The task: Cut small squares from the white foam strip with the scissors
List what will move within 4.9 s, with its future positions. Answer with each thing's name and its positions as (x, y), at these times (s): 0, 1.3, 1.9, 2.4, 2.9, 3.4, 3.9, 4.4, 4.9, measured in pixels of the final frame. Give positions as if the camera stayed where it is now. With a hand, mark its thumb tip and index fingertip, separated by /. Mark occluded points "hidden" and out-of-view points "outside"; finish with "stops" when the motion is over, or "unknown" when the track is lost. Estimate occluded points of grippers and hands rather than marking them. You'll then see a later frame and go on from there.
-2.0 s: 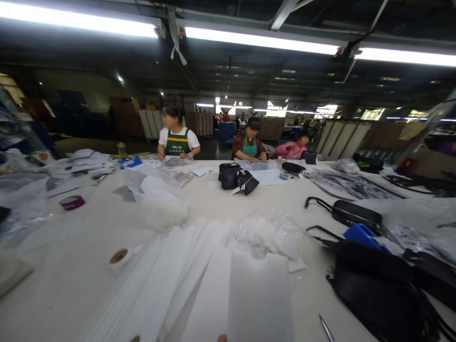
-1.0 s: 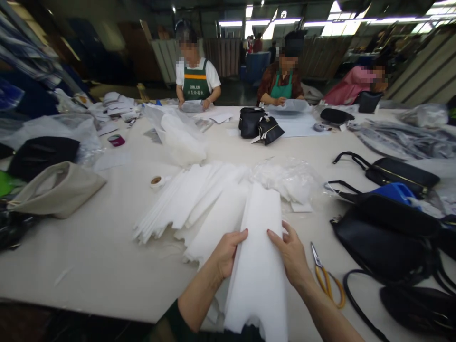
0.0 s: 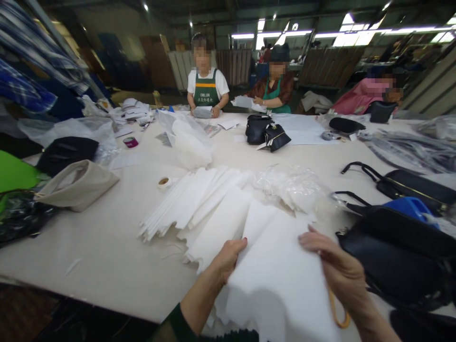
stack of white foam strips: (278, 280) (264, 269) (262, 263) (263, 241) (265, 247) (258, 251) (252, 244) (249, 256) (249, 267)
left hand: (248, 238)/(255, 247) (255, 233)/(261, 244) (263, 253)/(266, 252) (252, 252)/(257, 247) (250, 255)/(250, 244) (259, 247)/(254, 244) (245, 240)/(248, 238) (245, 249)/(242, 248) (247, 265)/(246, 261)
right hand: (314, 253)/(313, 248) (289, 261)/(281, 264) (286, 261)/(279, 265) (295, 246)/(297, 236) (280, 247)/(277, 241) (297, 268)/(291, 258) unknown

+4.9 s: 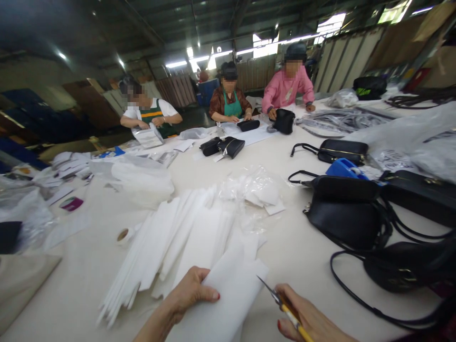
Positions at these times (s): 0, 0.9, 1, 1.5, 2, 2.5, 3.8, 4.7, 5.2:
stack of white foam strips: (224, 299) (228, 299) (229, 299) (226, 303) (227, 305) (232, 310) (263, 336) stops
yellow-handled scissors: (285, 309) (288, 310) (289, 310) (294, 321) (297, 322) (301, 327) (304, 335) outside (307, 330)
left hand: (220, 300)/(222, 293) (225, 297)/(226, 291) (224, 297)/(226, 290) (221, 301)/(224, 294) (222, 303)/(224, 294) (227, 307)/(232, 297) outside/(250, 340) outside outside/(247, 334)
right hand: (276, 322)/(277, 308) (278, 320)/(273, 306) (278, 317)/(276, 312) (283, 326)/(287, 331) (288, 335)/(284, 326) outside/(283, 322) outside/(281, 327) outside/(291, 338) (295, 322)/(296, 337)

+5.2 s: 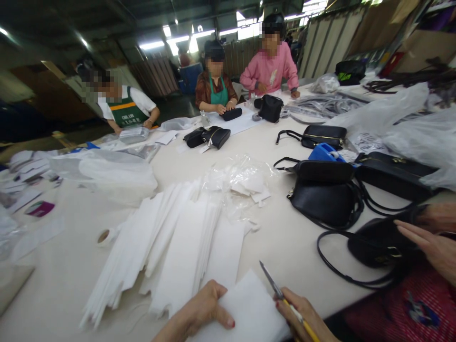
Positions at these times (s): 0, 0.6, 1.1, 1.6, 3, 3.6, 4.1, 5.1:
stack of white foam strips: (248, 315) (224, 270) (235, 253) (228, 261) (239, 276) (244, 277) (244, 280) (253, 286)
yellow-handled scissors: (286, 303) (261, 269) (266, 271) (277, 278) (284, 291) (281, 287) (288, 291) (289, 291)
left hand: (236, 326)/(231, 315) (227, 256)/(223, 249) unknown
right hand: (276, 297)/(278, 310) (248, 268)/(246, 262) (363, 287)/(358, 280) (312, 263)/(307, 268) (273, 297)/(279, 301) (267, 294)/(264, 288) (279, 301)/(275, 299) (279, 302)/(280, 301)

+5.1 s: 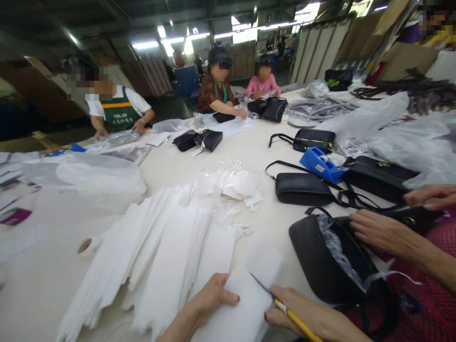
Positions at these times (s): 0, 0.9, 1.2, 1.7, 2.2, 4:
stack of white foam strips: (242, 299) (225, 293) (235, 286) (230, 276) (219, 308) (204, 301)
yellow-handled scissors: (279, 304) (261, 280) (258, 275) (267, 288) (241, 303) (272, 298)
left hand: (242, 307)/(250, 294) (229, 260)/(226, 253) (230, 254)/(224, 249) (211, 284)/(210, 253) (206, 312)/(216, 307) (206, 281)/(211, 272)
right hand: (268, 317)/(270, 314) (247, 284)/(251, 271) (240, 281)/(243, 260) (256, 287)/(253, 275) (242, 325)/(231, 332) (269, 335)/(259, 288)

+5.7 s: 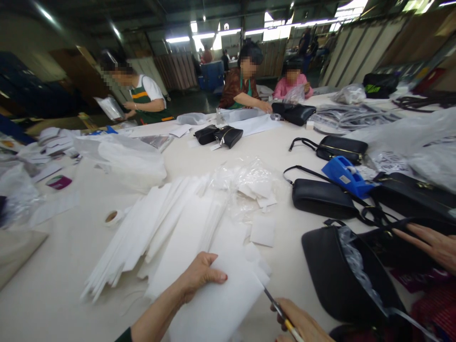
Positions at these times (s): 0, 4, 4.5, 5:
yellow-handled scissors: (285, 320) (307, 315) (303, 306) (299, 298)
right hand: (274, 341)/(274, 325) (298, 303)/(302, 302) unknown

